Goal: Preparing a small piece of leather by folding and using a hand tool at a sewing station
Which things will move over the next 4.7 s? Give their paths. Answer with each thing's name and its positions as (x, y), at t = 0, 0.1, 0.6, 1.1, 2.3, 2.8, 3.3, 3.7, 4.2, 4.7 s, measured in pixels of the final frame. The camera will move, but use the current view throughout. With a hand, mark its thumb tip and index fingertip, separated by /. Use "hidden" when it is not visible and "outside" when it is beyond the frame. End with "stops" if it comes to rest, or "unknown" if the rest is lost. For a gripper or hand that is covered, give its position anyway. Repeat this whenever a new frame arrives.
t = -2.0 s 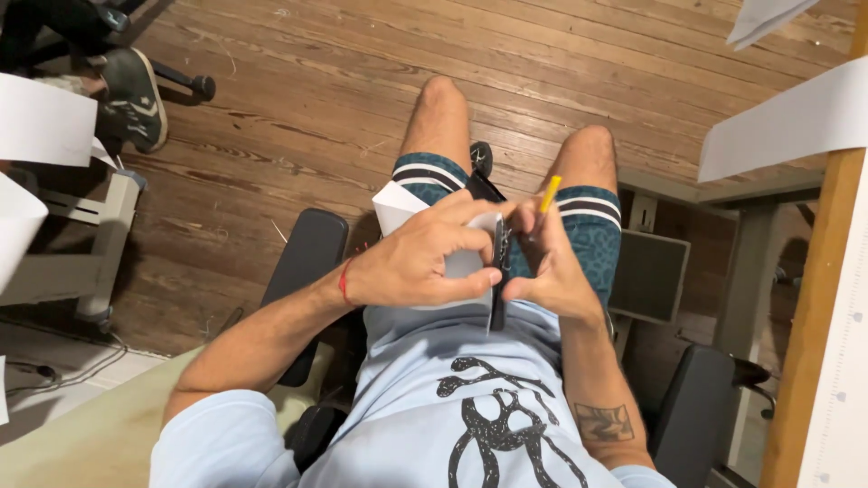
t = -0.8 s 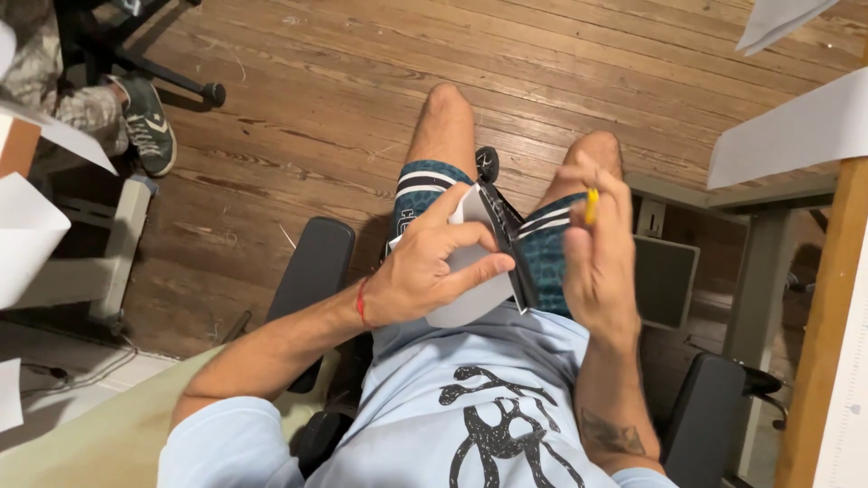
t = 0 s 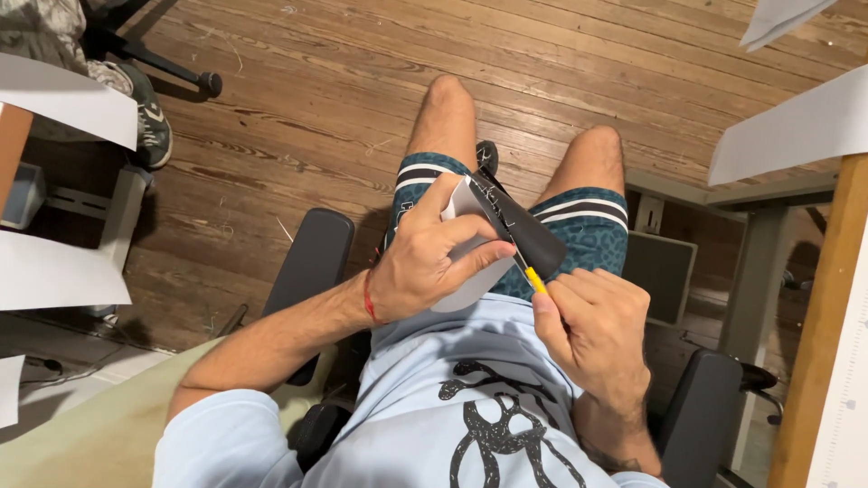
black and white stitched leather piece: (499, 233) (498, 233) (497, 225) (493, 222) (509, 264) (508, 264) (518, 269) (495, 253) (492, 224) (492, 223)
yellow-handled seam ripper: (534, 279) (534, 279) (523, 261) (525, 252) (592, 195) (603, 197) (609, 183) (609, 158) (532, 284) (528, 284)
left hand: (507, 247)/(493, 243) (506, 246)/(494, 242) (503, 242)/(489, 240) (500, 233)/(484, 232) (509, 282)/(489, 288) (507, 277)/(488, 282) (517, 284)/(504, 291) (503, 245)/(498, 255) (495, 236)/(482, 242) (497, 236)/(484, 242)
right hand: (538, 295)/(563, 332) (540, 293)/(558, 328) (531, 279)/(542, 303) (541, 263)/(538, 310) (518, 274)/(569, 239) (517, 284)/(574, 238) (531, 289)/(580, 233) (584, 189)/(575, 190) (524, 301)/(557, 334) (523, 299)/(554, 333)

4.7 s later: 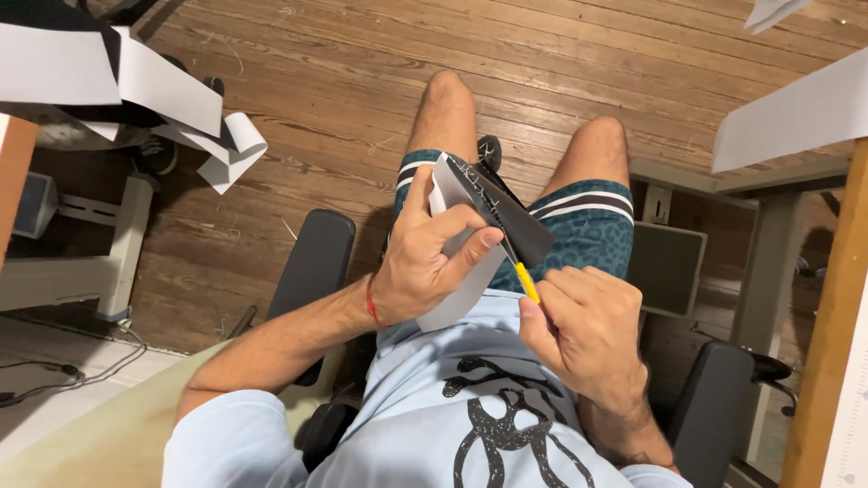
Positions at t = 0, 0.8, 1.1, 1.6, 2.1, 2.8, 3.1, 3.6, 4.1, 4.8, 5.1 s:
black and white stitched leather piece: (488, 220) (483, 210) (483, 205) (482, 204) (483, 193) (530, 167) (519, 225) (530, 262) (537, 248) (541, 287) (546, 294)
yellow-handled seam ripper: (526, 281) (512, 249) (514, 248) (511, 234) (633, 209) (756, 147) (708, 214) (719, 257) (703, 246) (690, 226) (677, 212)
left hand: (493, 233)/(481, 239) (490, 222)/(474, 226) (486, 218)/(473, 221) (490, 218)/(479, 221) (476, 206)/(475, 205) (568, 312)/(596, 270) (540, 271)/(553, 137) (546, 244)/(531, 221) (566, 266)/(545, 248) (560, 269)/(535, 265) (560, 278)/(544, 270)
right hand: (521, 295)/(554, 330) (523, 271)/(518, 290) (531, 263)/(517, 298) (520, 250)/(502, 277) (525, 252)/(578, 241) (582, 197)/(667, 198) (563, 255)/(634, 241) (585, 260)/(657, 270) (577, 258)/(644, 267) (568, 262)/(631, 254) (574, 259)/(629, 252)

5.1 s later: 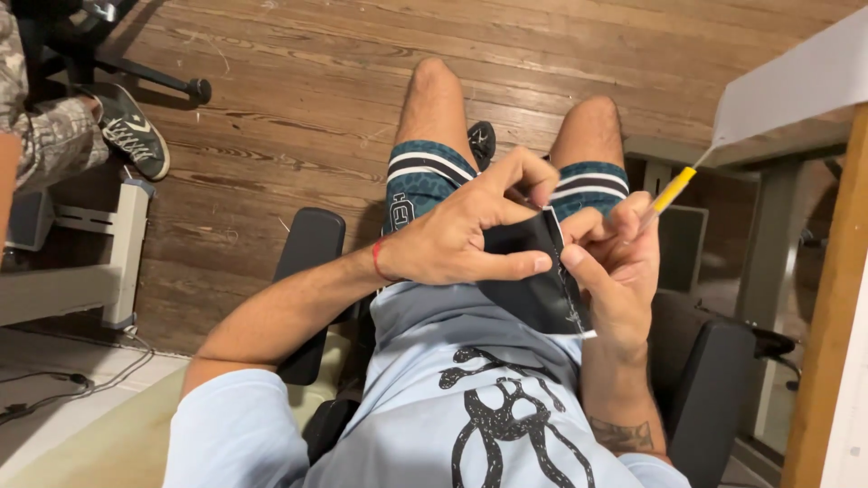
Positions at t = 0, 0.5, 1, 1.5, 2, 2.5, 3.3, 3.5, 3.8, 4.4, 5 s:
black and white stitched leather piece: (540, 281) (540, 275) (531, 267) (532, 269) (522, 270) (529, 272) (545, 292) (543, 284) (541, 280) (528, 274) (523, 261)
yellow-handled seam ripper: (673, 190) (664, 285) (576, 301) (573, 298) (560, 279) (567, 283) (701, 212) (683, 200) (633, 281) (571, 276) (562, 257)
left hand: (551, 264)/(535, 256) (532, 249)/(536, 236) (527, 248)/(534, 235) (528, 251)/(537, 236) (534, 254)/(541, 233) (530, 251)/(541, 236) (547, 267)/(555, 269) (543, 258)/(561, 251) (543, 239)/(546, 241) (539, 237)/(550, 235) (537, 227)/(548, 214)
right hand: (568, 243)/(625, 233) (662, 302)/(618, 313) (583, 312)/(600, 336) (581, 311)/(590, 329) (568, 294)/(573, 310) (582, 298)/(583, 325) (572, 255)/(635, 245) (569, 245)/(626, 240) (643, 302)/(608, 320) (585, 290)/(601, 328) (553, 266)/(584, 292)

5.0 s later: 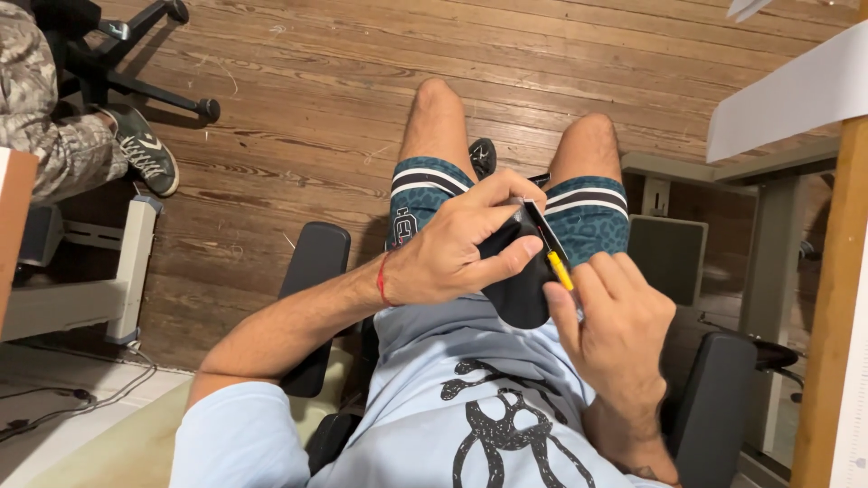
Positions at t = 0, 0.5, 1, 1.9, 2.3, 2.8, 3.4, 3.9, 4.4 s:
black and white stitched leather piece: (522, 275) (524, 272) (523, 267) (513, 265) (536, 288) (545, 315) (547, 295) (537, 295) (538, 294)
yellow-handled seam ripper: (560, 271) (559, 269) (556, 264) (553, 255) (589, 244) (604, 269) (603, 336) (567, 311) (563, 304)
left hand: (534, 242)/(545, 229) (535, 238)/(548, 228) (539, 231)/(529, 242) (529, 228)/(506, 230) (549, 263)/(523, 260) (554, 281)/(536, 294) (535, 255)/(533, 257) (533, 262)/(536, 268) (536, 261)/(542, 269)
right hand: (551, 280)/(582, 305) (558, 280)/(577, 303) (552, 281)/(566, 296) (564, 269)/(566, 296) (568, 252)/(560, 245) (567, 260)/(559, 278) (596, 341)/(609, 356) (569, 318)/(596, 358) (565, 309)/(588, 348)

